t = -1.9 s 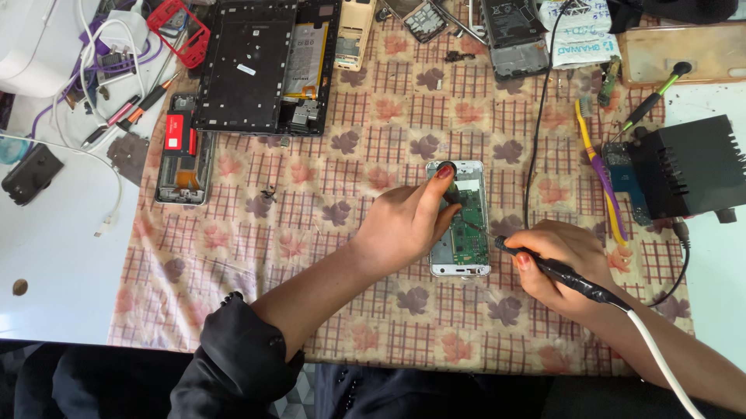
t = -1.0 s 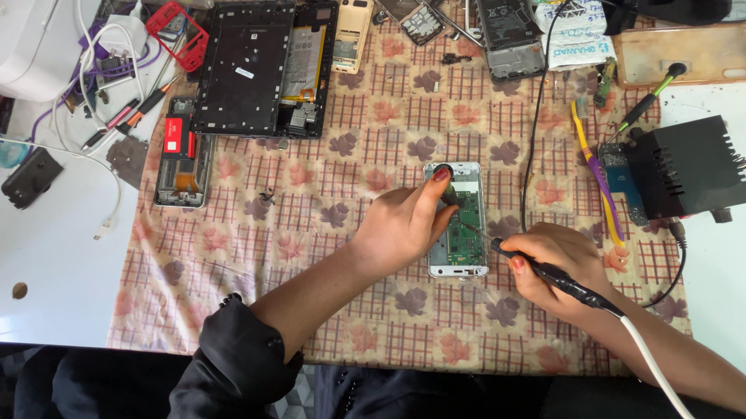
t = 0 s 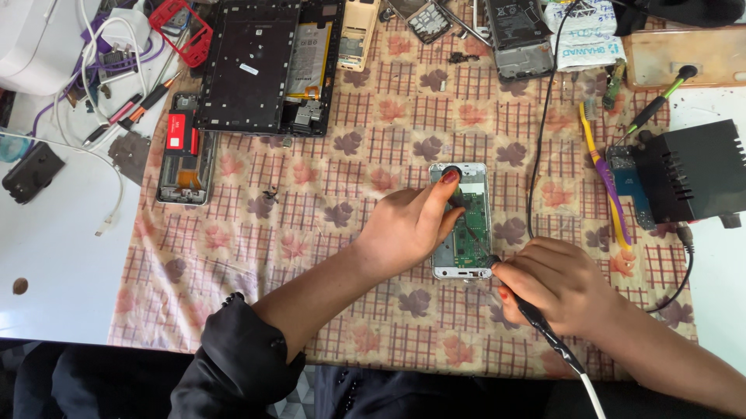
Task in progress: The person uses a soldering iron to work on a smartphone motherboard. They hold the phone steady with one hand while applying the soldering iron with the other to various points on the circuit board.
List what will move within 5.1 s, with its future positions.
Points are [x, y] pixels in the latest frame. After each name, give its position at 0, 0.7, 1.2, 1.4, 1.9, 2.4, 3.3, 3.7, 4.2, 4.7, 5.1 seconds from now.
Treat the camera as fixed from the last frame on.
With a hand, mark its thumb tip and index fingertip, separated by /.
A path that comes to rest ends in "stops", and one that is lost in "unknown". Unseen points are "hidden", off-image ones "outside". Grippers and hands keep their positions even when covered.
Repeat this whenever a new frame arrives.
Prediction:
black soldering iron with white cord: [533, 315] [528, 320] [550, 293] [551, 291] [556, 286] [567, 267] [545, 296] [561, 271] [563, 270] [546, 294] [550, 287]
right hand: [504, 283]/[501, 268] [499, 288]/[500, 273] [509, 273]/[510, 258] [508, 272]/[510, 257] [513, 266]/[512, 253] [526, 251]/[523, 242] [505, 271]/[504, 258] [522, 255]/[519, 245] [522, 255]/[518, 243] [505, 272]/[506, 255] [507, 270]/[507, 251]

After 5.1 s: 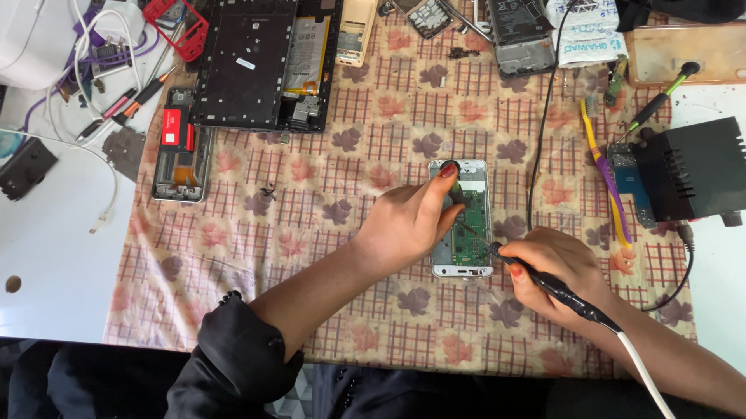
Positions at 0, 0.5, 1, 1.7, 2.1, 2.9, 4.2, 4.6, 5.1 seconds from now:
black soldering iron with white cord: [550, 285] [549, 288] [560, 278] [554, 279] [554, 277] [561, 267] [554, 276] stops
green and black screwdriver: [455, 190] [447, 181] stops
left hand: [457, 207]/[446, 167] [448, 202]/[433, 154] stops
right hand: [506, 268]/[506, 249] [505, 268]/[505, 253] [515, 265]/[514, 249] [510, 265]/[509, 250] [511, 262]/[509, 249] [520, 252]/[516, 242] [511, 261]/[510, 248] stops

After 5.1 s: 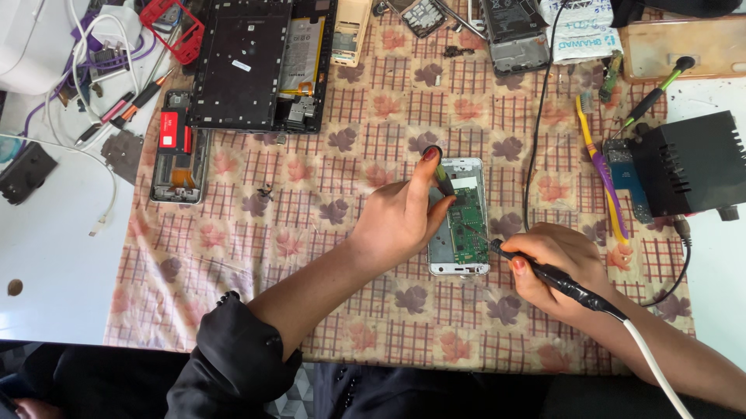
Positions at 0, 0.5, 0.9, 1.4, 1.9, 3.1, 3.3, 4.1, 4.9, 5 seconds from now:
black soldering iron with white cord: [552, 277] [556, 280] [555, 280] [556, 280] [549, 287] [563, 273] [558, 276] [561, 271] [547, 292] [550, 285]

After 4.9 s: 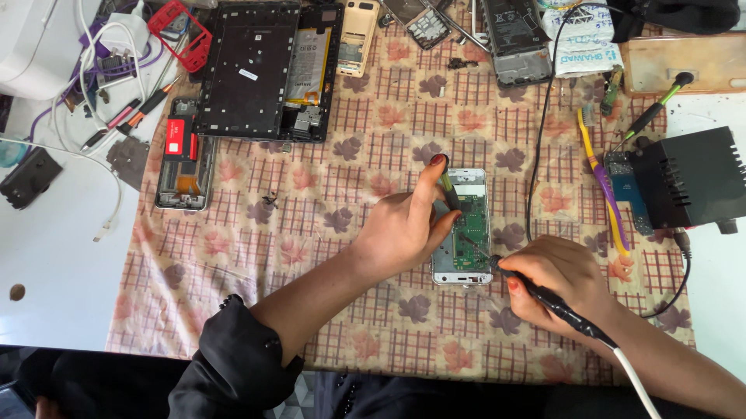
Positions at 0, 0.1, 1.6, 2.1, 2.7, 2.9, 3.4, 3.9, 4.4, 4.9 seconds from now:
black soldering iron with white cord: [549, 299] [551, 292] [572, 268] [569, 274] [549, 303] [566, 271] [579, 266] [574, 268] [573, 269] [567, 275]
right hand: [504, 277]/[508, 262] [508, 275]/[512, 259] [528, 254]/[525, 246] [523, 260]/[523, 250] [511, 280]/[514, 267] [522, 256]/[519, 248] [534, 250]/[530, 244] [530, 254]/[527, 246] [527, 252]/[524, 246] [520, 258]/[521, 249]

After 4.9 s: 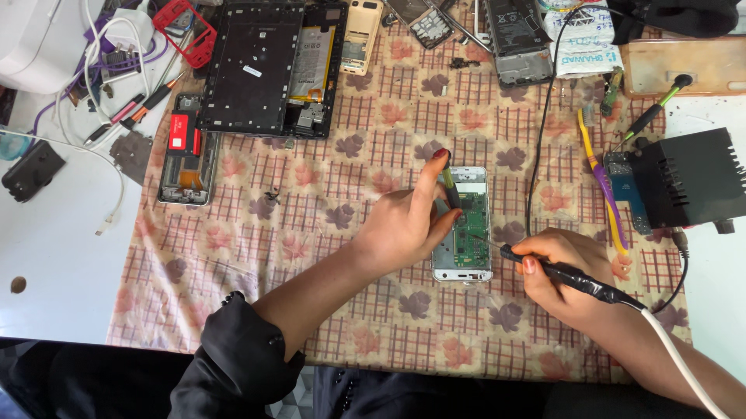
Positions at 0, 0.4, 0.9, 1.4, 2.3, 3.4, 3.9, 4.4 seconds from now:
black soldering iron with white cord: [568, 275] [564, 276] [573, 267] [564, 273] [560, 280] [556, 287] stops
right hand: [521, 258]/[522, 249] [518, 261]/[522, 250] [529, 254]/[527, 245] [520, 263]/[520, 250] [516, 269]/[516, 255] [511, 273]/[511, 258] stops

